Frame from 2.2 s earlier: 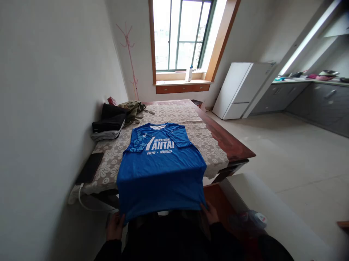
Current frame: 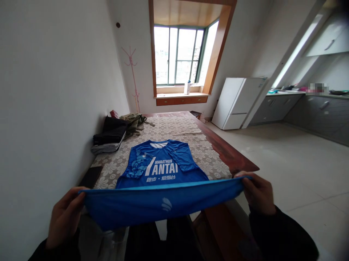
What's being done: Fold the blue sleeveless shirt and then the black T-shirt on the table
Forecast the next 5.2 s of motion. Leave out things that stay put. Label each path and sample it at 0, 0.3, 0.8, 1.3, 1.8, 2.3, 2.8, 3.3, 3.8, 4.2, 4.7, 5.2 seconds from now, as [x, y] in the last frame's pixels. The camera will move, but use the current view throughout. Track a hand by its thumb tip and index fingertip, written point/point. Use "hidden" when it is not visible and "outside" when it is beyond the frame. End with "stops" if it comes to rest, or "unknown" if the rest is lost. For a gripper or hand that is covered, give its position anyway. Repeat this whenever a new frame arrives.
blue sleeveless shirt: [162, 183] [162, 171] [164, 167] [163, 165] [163, 167] [163, 168] [162, 167] [162, 165] [162, 168] [163, 173] [163, 173] [163, 180]
left hand: [86, 190]/[88, 192] [122, 149]/[120, 150] [131, 140]/[130, 142] [133, 141]/[128, 142] [132, 143]/[132, 142] [131, 146]/[132, 140] [132, 150]/[127, 143] [122, 180]/[116, 168] [116, 185]/[116, 177] [114, 198]/[115, 190] [112, 201]/[118, 195] [100, 195]/[104, 194]

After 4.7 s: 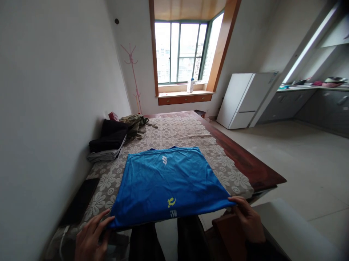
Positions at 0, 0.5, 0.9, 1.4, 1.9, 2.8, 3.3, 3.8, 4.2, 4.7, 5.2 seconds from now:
blue sleeveless shirt: [168, 186] [170, 198] [167, 179] stops
left hand: [108, 229]/[115, 220] [89, 229]/[95, 227] [123, 165]/[123, 166] [125, 165]/[122, 164] [162, 176]/[164, 165] [161, 176]/[159, 165] [134, 178]/[132, 168] [134, 178]/[129, 169] [131, 180]/[128, 169] [118, 194]/[117, 188] [122, 197]/[118, 201]
right hand: [231, 205]/[229, 201] [252, 202]/[247, 201] [206, 158]/[204, 159] [205, 159]/[204, 159] [173, 175]/[170, 164] [171, 176]/[172, 164] [203, 172]/[202, 163] [202, 173]/[203, 163] [202, 172]/[203, 163] [204, 172]/[204, 161] [212, 170]/[210, 163]

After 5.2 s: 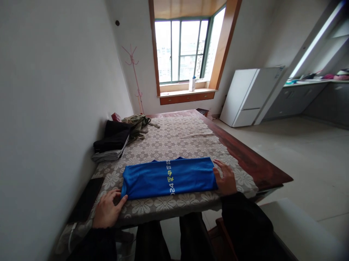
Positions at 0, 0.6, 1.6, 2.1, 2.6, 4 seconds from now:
blue sleeveless shirt: [170, 177] [166, 187] [159, 199] [158, 198] [173, 186] [183, 188]
left hand: [126, 196]/[123, 199] [120, 217]/[113, 217] [117, 230]/[118, 218] [115, 231]/[124, 226] [153, 190]/[151, 181] [192, 243]/[194, 228]
right hand: [215, 169]/[213, 161] [209, 220]/[204, 213] [178, 204]/[171, 195] [171, 175]/[169, 187] [176, 176]/[166, 170] [204, 181]/[197, 168]

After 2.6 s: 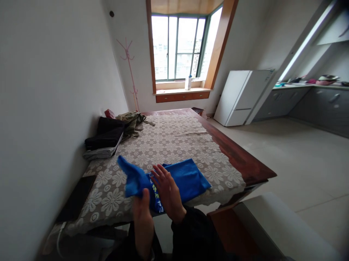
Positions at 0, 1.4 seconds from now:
blue sleeveless shirt: [166, 183] [176, 184]
left hand: [146, 187]/[144, 178] [184, 236]/[186, 222]
right hand: [170, 173]/[160, 167] [196, 178]/[190, 165]

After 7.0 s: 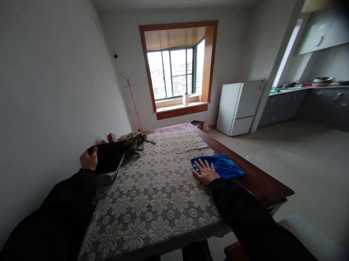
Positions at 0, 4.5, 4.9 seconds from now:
black T-shirt with chest logo: [108, 155] [168, 197] [157, 179]
left hand: [98, 147]/[98, 151] [112, 203]/[114, 196] [117, 189]/[116, 183]
right hand: [194, 172]/[195, 162] [231, 178]/[222, 170] unknown

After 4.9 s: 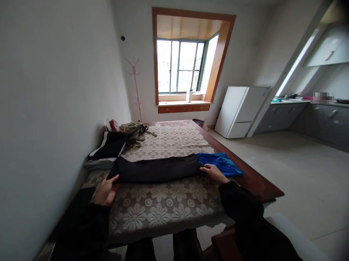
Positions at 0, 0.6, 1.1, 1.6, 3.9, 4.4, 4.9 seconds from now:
black T-shirt with chest logo: [157, 170] [157, 171] [158, 170] [158, 188] hidden [159, 235] [159, 226]
left hand: [119, 175]/[118, 168] [131, 166]/[133, 160] [128, 164]/[131, 161] [107, 226]/[106, 221] unknown

